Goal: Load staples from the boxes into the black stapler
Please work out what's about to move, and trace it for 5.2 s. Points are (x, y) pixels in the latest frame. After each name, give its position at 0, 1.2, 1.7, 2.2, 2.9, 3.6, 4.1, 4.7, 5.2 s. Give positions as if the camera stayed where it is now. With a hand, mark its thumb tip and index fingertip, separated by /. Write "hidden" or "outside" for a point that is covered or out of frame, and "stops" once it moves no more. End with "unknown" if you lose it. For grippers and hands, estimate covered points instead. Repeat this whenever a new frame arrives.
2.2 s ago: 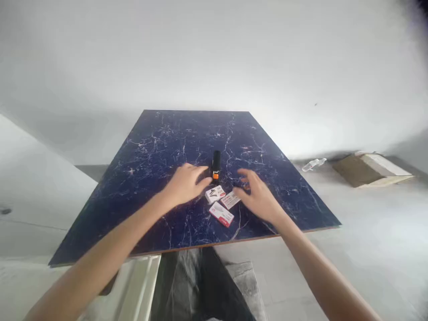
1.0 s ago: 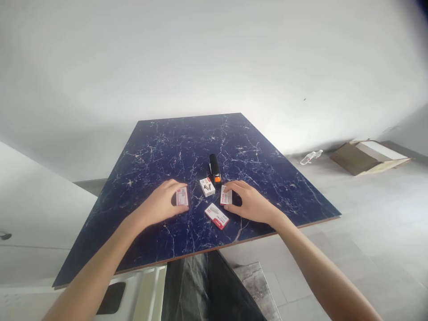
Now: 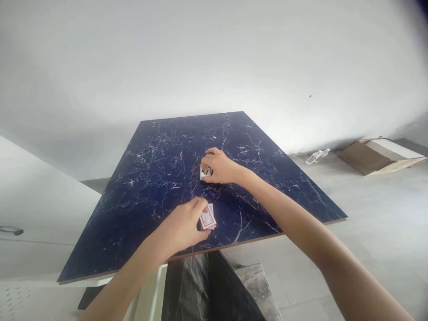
black stapler with orange button: hidden (216, 169) (215, 169) (215, 169) (216, 169) (216, 168) (215, 168) (253, 153) (277, 149)
small white box with black picture: (206, 172) (205, 162) (205, 162) (205, 162) (205, 162) (205, 162) (207, 164) (242, 151) (261, 149)
red and white staple box: (207, 216) (207, 177) (206, 176) (207, 176) (207, 176) (208, 177) (208, 178) (245, 159) (271, 155)
red and white staple box: (211, 224) (208, 185) (207, 185) (208, 185) (208, 185) (209, 185) (209, 186) (247, 166) (270, 159)
red and white staple box: (211, 228) (209, 187) (208, 188) (208, 187) (208, 187) (209, 188) (209, 188) (247, 170) (269, 163)
left hand: (206, 226)/(207, 211) (207, 188)/(208, 167) (211, 187)/(210, 171) (206, 188)/(208, 175) (205, 185)/(208, 182) (194, 164)/(196, 152) (204, 168)/(208, 162) (248, 174)/(239, 145) (249, 165)/(247, 150)
right hand: (205, 179)/(204, 172) (215, 165)/(218, 171) (215, 165)/(217, 170) (215, 165)/(218, 170) (215, 165)/(218, 170) (213, 169)/(216, 167) (214, 168)/(217, 171) (251, 156)/(252, 158) (294, 146)/(297, 141)

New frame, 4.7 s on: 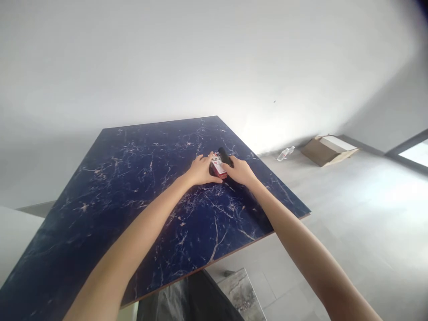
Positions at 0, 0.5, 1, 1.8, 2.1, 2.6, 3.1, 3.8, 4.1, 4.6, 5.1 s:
black stapler with orange button: (225, 160) (248, 154) (248, 154) (248, 154) (247, 153) (245, 152) (221, 156) (117, 178) (121, 174) (128, 172) (129, 170)
small white box with black picture: (215, 158) (234, 154) (234, 154) (234, 154) (234, 154) (233, 155) (211, 157) (114, 173) stops
red and white staple box: (219, 167) (243, 160) (243, 160) (243, 160) (243, 160) (242, 160) (218, 163) (107, 184) (108, 181) (102, 180) (96, 184)
red and white staple box: (221, 174) (242, 164) (242, 164) (242, 164) (242, 165) (242, 166) (219, 168) (173, 176) (152, 179) (118, 185) (118, 185)
red and white staple box: (221, 177) (242, 168) (242, 168) (242, 168) (241, 168) (241, 170) (214, 174) (171, 180) (148, 184) (100, 191) (100, 191)
left hand: (222, 182)/(212, 152) (222, 174)/(219, 158) (164, 213)/(172, 198) (164, 209)/(171, 197) (163, 209)/(170, 197) (161, 209)/(171, 199) (158, 207)/(168, 200) (115, 183)/(112, 174) (118, 186)/(115, 174) (107, 182)/(106, 178) (96, 185)/(100, 182)
right hand: (224, 163)/(226, 164) (262, 151)/(264, 146) (172, 199)/(167, 196) (179, 204)/(172, 194) (222, 154)/(233, 139) (233, 161)/(248, 145) (216, 158)/(218, 153) (134, 156)/(137, 159) (138, 157)/(133, 157) (152, 161)/(143, 161) (154, 149)/(154, 147)

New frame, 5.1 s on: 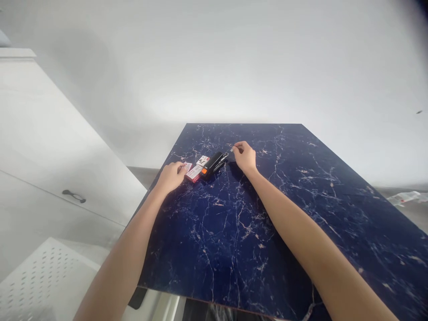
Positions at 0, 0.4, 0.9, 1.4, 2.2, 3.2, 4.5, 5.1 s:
red and white staple box: (185, 167) (187, 168) (190, 169) (190, 169) (190, 169) (190, 169) (186, 170) (192, 174)
red and white staple box: (194, 172) (193, 161) (219, 174) (226, 181) (222, 176) (229, 177) (195, 171) (199, 171)
silver strip of staples: (231, 150) (243, 153) (236, 170) hidden hidden hidden hidden hidden
left hand: (185, 168)/(186, 166) (193, 171)/(191, 162) (212, 174)/(212, 171) (221, 184)/(222, 177) (217, 177)/(214, 174) (222, 181)/(221, 175) (185, 170)/(190, 159) (203, 178)/(201, 165)
right hand: (234, 148)/(234, 146) (244, 149)/(244, 147) (238, 173)/(239, 173) (229, 182)/(230, 176) (244, 173)/(240, 171) (241, 172)/(237, 170) (228, 175)/(232, 158) (222, 161)/(217, 147)

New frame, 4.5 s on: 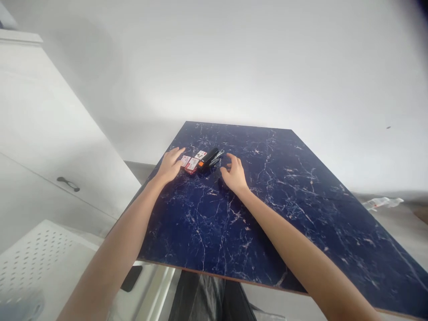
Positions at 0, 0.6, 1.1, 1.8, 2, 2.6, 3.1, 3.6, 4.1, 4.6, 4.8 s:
black stapler with orange button: (209, 160) (210, 160) (211, 159) (211, 158) (220, 167) (251, 178) (252, 178) (249, 177) (253, 175) stops
small white box with black picture: (201, 155) (203, 154) (203, 154) (203, 154) (212, 163) (220, 165) (227, 168) stops
red and white staple box: (185, 161) (191, 164) hidden hidden hidden (209, 208) stops
red and white staple box: (192, 164) (196, 164) (221, 188) (221, 188) (221, 188) (221, 188) (221, 188) (221, 188) (243, 190) (229, 184) (226, 181)
red and white staple box: (191, 170) (196, 168) hidden hidden hidden (223, 207) stops
left hand: (183, 162)/(188, 152) (199, 170)/(199, 158) (207, 170)/(207, 157) (203, 163)/(204, 156) (213, 175)/(217, 166) (231, 182)/(233, 174) (226, 180)/(224, 179) (221, 180)/(226, 178) (231, 187)/(234, 178) (224, 178)/(229, 175) (224, 176)/(229, 174)
right hand: (222, 169)/(226, 153) (218, 157)/(213, 144) (223, 155)/(217, 145) (216, 162)/(210, 150) (225, 171)/(221, 162) (262, 187)/(259, 162) (250, 187)/(246, 174) (272, 183)/(264, 178) (249, 199)/(251, 184) (254, 184)/(253, 180) (258, 183)/(252, 181)

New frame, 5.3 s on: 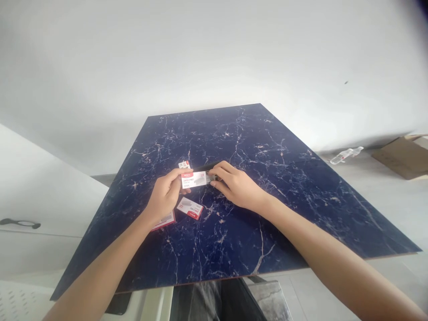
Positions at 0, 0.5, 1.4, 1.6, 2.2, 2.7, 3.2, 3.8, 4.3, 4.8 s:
red and white staple box: (194, 179) (197, 183) (184, 166) (195, 176) (209, 187) (213, 200) stops
silver strip of staples: hidden hidden (231, 167) (233, 165) (238, 161) (241, 159) (236, 160) (224, 170) hidden hidden
left hand: (182, 176)/(191, 173) (185, 179)/(193, 175) (176, 168)/(178, 162) (187, 175)/(190, 169) (198, 195)/(207, 185) (191, 181)/(194, 172) (186, 179)/(190, 172) (186, 179)/(191, 172) (186, 179)/(191, 172) (187, 183)/(191, 171)
right hand: (214, 182)/(210, 180) (216, 188)/(215, 188) (235, 159)/(237, 166) (219, 165)/(224, 175) (216, 171)/(216, 186) (242, 163)/(238, 159) (237, 159)/(238, 157) (226, 172)/(223, 170) (227, 173)/(221, 173) (221, 192)/(219, 157)

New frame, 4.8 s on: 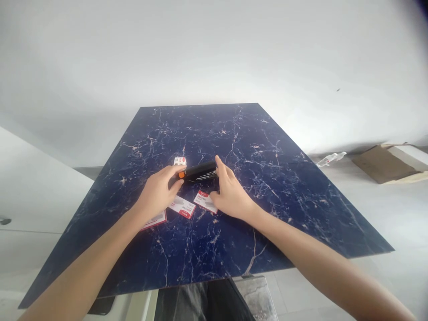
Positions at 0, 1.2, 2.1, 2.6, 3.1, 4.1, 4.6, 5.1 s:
black stapler with orange button: (199, 172) (217, 175) (217, 175) (212, 182) (209, 177) (212, 176) (249, 167) (297, 154)
small white box with black picture: (180, 161) (195, 170) (206, 170) (206, 170) (189, 167) (199, 170) (234, 160) (277, 150)
red and white staple box: (155, 220) (155, 220) (153, 234) (177, 201) (199, 189) (201, 187) (240, 172) (286, 159)
red and white staple box: (205, 202) (209, 218) (182, 212) (186, 204) (201, 199) (201, 199) (240, 183) (285, 164)
red and white staple box: (183, 207) (183, 207) (183, 207) (185, 211) (201, 202) (201, 203) (241, 187) (284, 170)
left hand: (181, 181)/(186, 168) (194, 175)/(199, 169) (152, 245)/(159, 211) (184, 218)/(191, 188) (204, 203)/(208, 169) (198, 203)/(198, 164) (239, 187)/(239, 155) (263, 173)/(260, 156)
right hand: (216, 191)/(216, 155) (224, 223)/(220, 228) (191, 215)/(178, 215) (214, 186)/(214, 168) (209, 184)/(213, 179) (211, 187)/(216, 181) (251, 171)/(249, 169) (312, 157)/(311, 150)

